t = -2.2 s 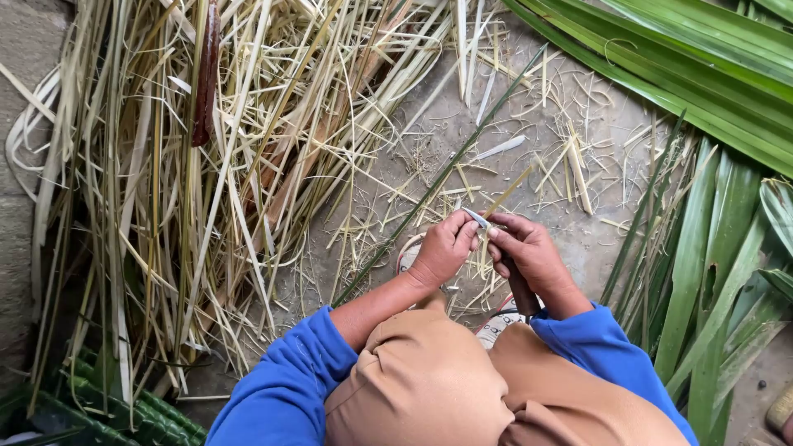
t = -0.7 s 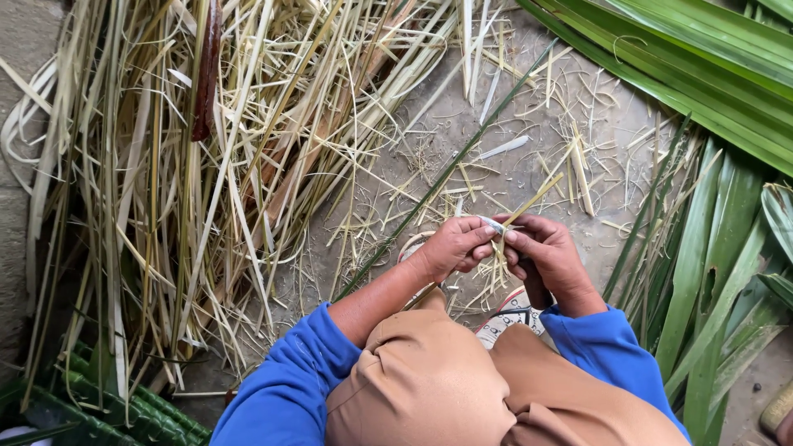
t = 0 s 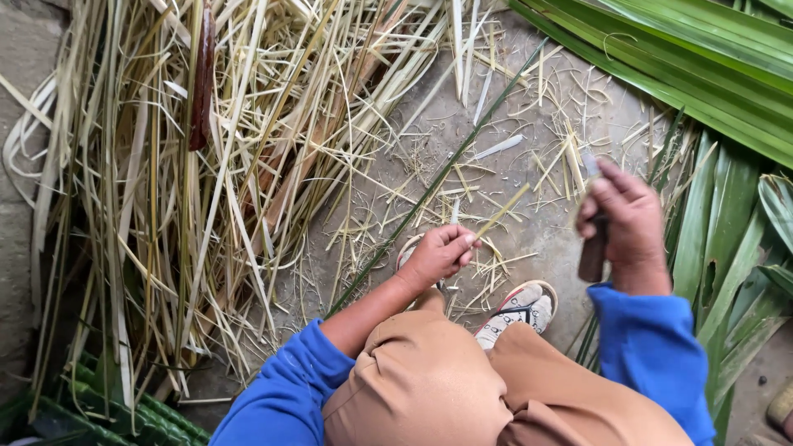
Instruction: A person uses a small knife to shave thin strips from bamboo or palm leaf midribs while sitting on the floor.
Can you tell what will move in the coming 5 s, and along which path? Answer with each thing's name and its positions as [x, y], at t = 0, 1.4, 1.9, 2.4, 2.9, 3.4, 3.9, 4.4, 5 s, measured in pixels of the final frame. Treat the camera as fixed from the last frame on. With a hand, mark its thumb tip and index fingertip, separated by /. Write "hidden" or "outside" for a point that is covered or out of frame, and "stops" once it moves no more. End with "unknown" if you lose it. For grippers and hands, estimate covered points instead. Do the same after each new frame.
small knife with brown wooden handle: [596, 221] [522, 252] [537, 243] [529, 248] [522, 249] [551, 244] [519, 253] [518, 259] [538, 240]
thin yellow-green palm midrib strip: [488, 225] [507, 210] [495, 222] [491, 217] [499, 216] [495, 226] [492, 213] [497, 216] [500, 225]
left hand: [470, 238]/[478, 246] [485, 225]/[487, 229] [478, 233]/[479, 238] [473, 231]/[480, 232] [477, 232]/[484, 231] [479, 237]/[481, 241] [471, 232]/[479, 227] [479, 231]/[483, 232] [483, 234]/[487, 240]
right hand: [596, 181]/[597, 157] [508, 225]/[508, 211] [531, 208]/[531, 200] [519, 223]/[517, 201] [508, 222]/[506, 216] [539, 207]/[537, 208] [507, 228]/[501, 207] [500, 233]/[496, 220] [525, 209]/[521, 188]

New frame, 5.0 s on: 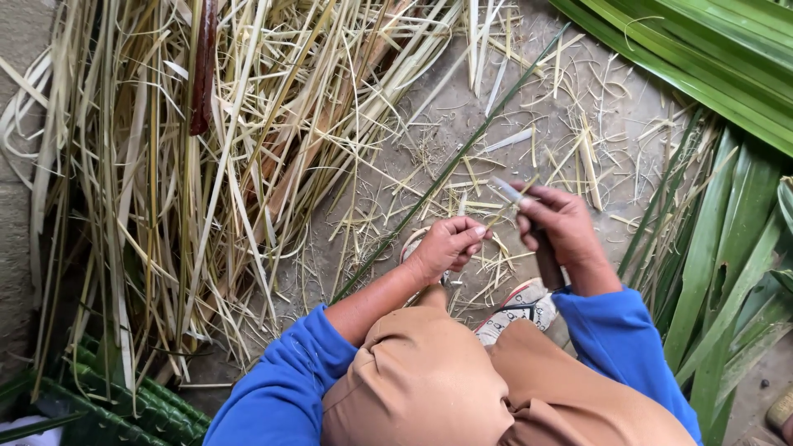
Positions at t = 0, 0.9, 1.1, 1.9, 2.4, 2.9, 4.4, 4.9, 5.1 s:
small knife with brown wooden handle: [538, 233] [517, 239] [543, 225] [523, 245] [512, 248] [526, 239] [513, 251] [534, 234] [543, 228]
thin yellow-green palm midrib strip: [499, 218] [493, 206] [493, 214] [487, 208] [490, 210] [495, 218] [492, 212] [496, 215] [499, 215]
left hand: [482, 228]/[486, 233] [476, 225]/[479, 224] [476, 231]/[478, 228] [471, 226]/[476, 221] [477, 220]/[481, 212] [478, 229]/[484, 222] [479, 222]/[480, 219] [482, 224]/[483, 224] [482, 225]/[486, 226]
right hand: [524, 201]/[520, 181] [502, 214]/[501, 207] [533, 191]/[532, 184] [510, 220]/[505, 198] [496, 221]/[492, 204] [514, 215]/[511, 204] [497, 224]/[487, 209] [523, 205]/[518, 191] [531, 197]/[528, 184]

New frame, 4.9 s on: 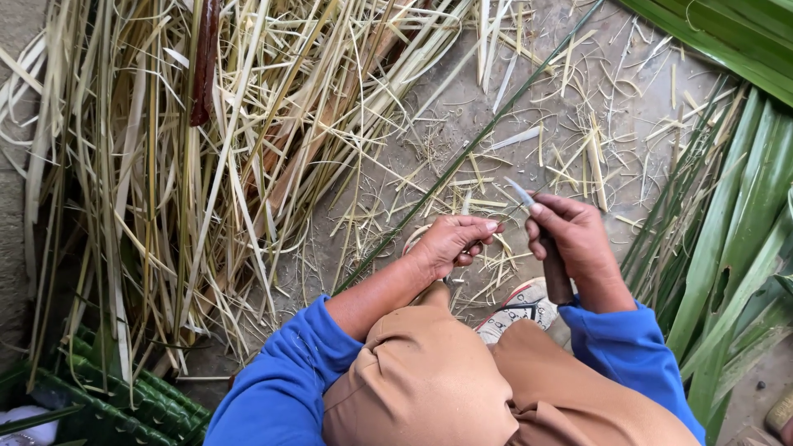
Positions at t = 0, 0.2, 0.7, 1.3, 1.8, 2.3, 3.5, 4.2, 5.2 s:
small knife with brown wooden handle: [546, 238] [556, 232] [584, 238] [523, 250] [589, 226] [542, 245] [550, 258] [565, 253] [544, 267]
thin yellow-green palm midrib strip: [508, 217] [510, 217] [492, 226] [501, 215] [487, 223] [496, 228] [514, 235] [502, 232] [509, 239]
left hand: [493, 225]/[494, 226] [493, 227]/[496, 227] [480, 232]/[489, 237] [484, 230]/[487, 225] [471, 240]/[475, 239] [479, 235]/[484, 226] [507, 232]/[509, 233] [490, 223]/[496, 227] [499, 237]/[498, 234]
right hand: [537, 208]/[532, 194] [545, 200]/[543, 186] [575, 199]/[569, 177] [510, 220]/[510, 212] [590, 183]/[580, 175] [530, 216]/[526, 193] [531, 238]/[519, 204] [556, 226]/[552, 197] [526, 242]/[523, 205]

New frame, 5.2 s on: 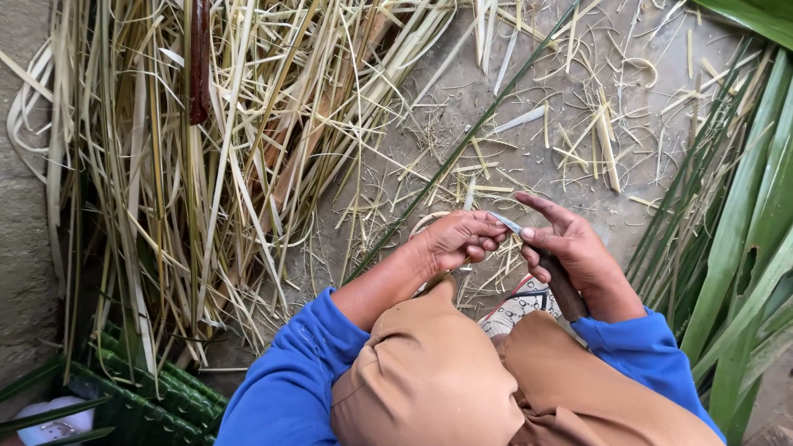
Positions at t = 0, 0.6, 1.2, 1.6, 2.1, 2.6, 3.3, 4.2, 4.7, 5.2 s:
small knife with brown wooden handle: [546, 259] [602, 241] [546, 250] [557, 251] [546, 253] [538, 253] [626, 226] [525, 285] [537, 239] [535, 207]
thin yellow-green palm midrib strip: [511, 230] [511, 227] [512, 221] [513, 225] [512, 218] [520, 208] [518, 224] [493, 192] [507, 208] [513, 216]
left hand: [501, 228]/[500, 225] [496, 217]/[505, 220] [505, 206]/[509, 207] [512, 210]/[515, 208] [512, 214]/[503, 193] [505, 222]/[508, 224] [502, 240]/[506, 243] [484, 205]/[491, 192] [492, 220]/[507, 204] [497, 223]/[517, 209]
right hand: [527, 233]/[523, 195] [607, 203]/[606, 170] [531, 224]/[532, 185] [545, 222]/[558, 182] [535, 219]/[528, 199] [525, 220]/[521, 205] [638, 172]/[634, 166] [529, 254]/[516, 267] [521, 252]/[537, 238] [522, 220]/[536, 221]

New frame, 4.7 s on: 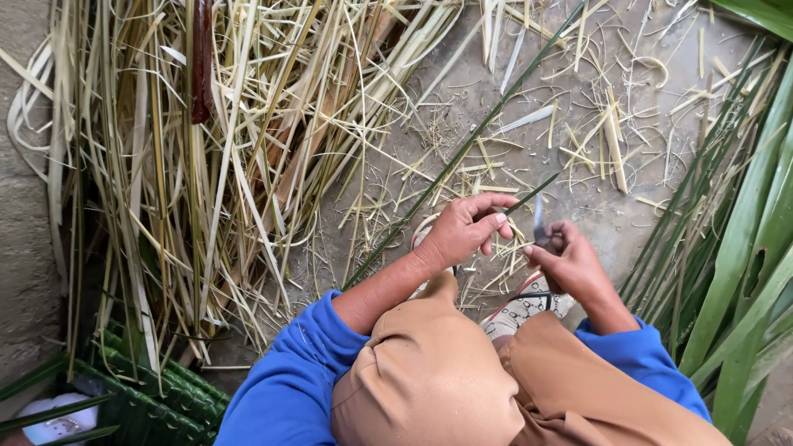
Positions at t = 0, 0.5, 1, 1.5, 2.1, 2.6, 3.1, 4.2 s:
small knife with brown wooden handle: [543, 238] [542, 206] [547, 212] [540, 221] [534, 223] [531, 223] stops
thin yellow-green palm midrib strip: [513, 207] [519, 214] [525, 220] [524, 225] [521, 228] stops
left hand: [498, 218]/[514, 202] [503, 222]/[524, 207] [510, 227]/[531, 211] [504, 233]/[526, 215] [499, 238]/[519, 224] [496, 238]/[513, 222] [495, 235]/[512, 219] [493, 239]/[509, 225]
right hand: [527, 251]/[543, 237] [528, 219]/[542, 220] [531, 222]/[546, 222] [525, 226]/[547, 233] [519, 232]/[543, 236] [514, 230]/[539, 234] stops

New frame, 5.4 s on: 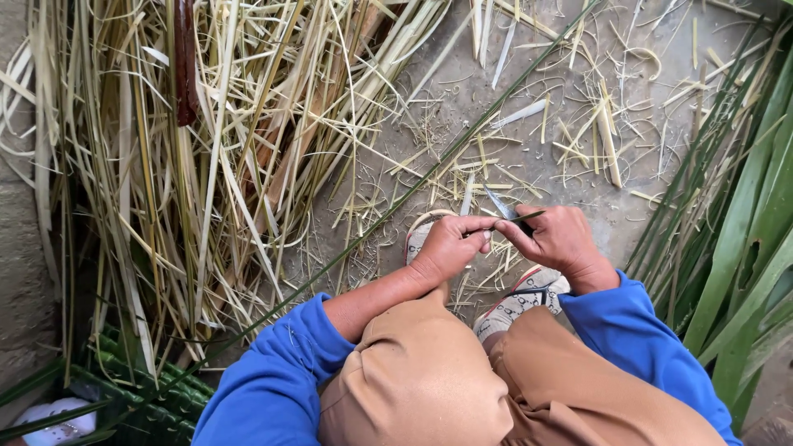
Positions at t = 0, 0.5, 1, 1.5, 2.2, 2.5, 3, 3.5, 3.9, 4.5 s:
small knife with brown wooden handle: [518, 221] [519, 213] [532, 197] [511, 223] [511, 223] [511, 223] [511, 223] [511, 223] [511, 223] hidden
thin yellow-green palm midrib strip: [507, 222] [506, 212] [490, 197] [495, 205] [496, 199] stops
left hand: [486, 236]/[499, 222] [488, 229]/[502, 210] [479, 213]/[492, 184] [483, 214]/[497, 189] [480, 210]/[495, 184] [478, 203]/[488, 183] [507, 189]/[512, 189] [514, 120]/[501, 176] [508, 121]/[494, 179] [501, 96]/[493, 160]
right hand: [502, 226]/[531, 232] [505, 221]/[533, 227] [515, 217]/[535, 192] [518, 189]/[517, 171] [519, 200]/[525, 191] [504, 219]/[510, 210] [537, 204]/[541, 197] [519, 204]/[525, 197] [516, 218]/[522, 211] [497, 213]/[500, 200]

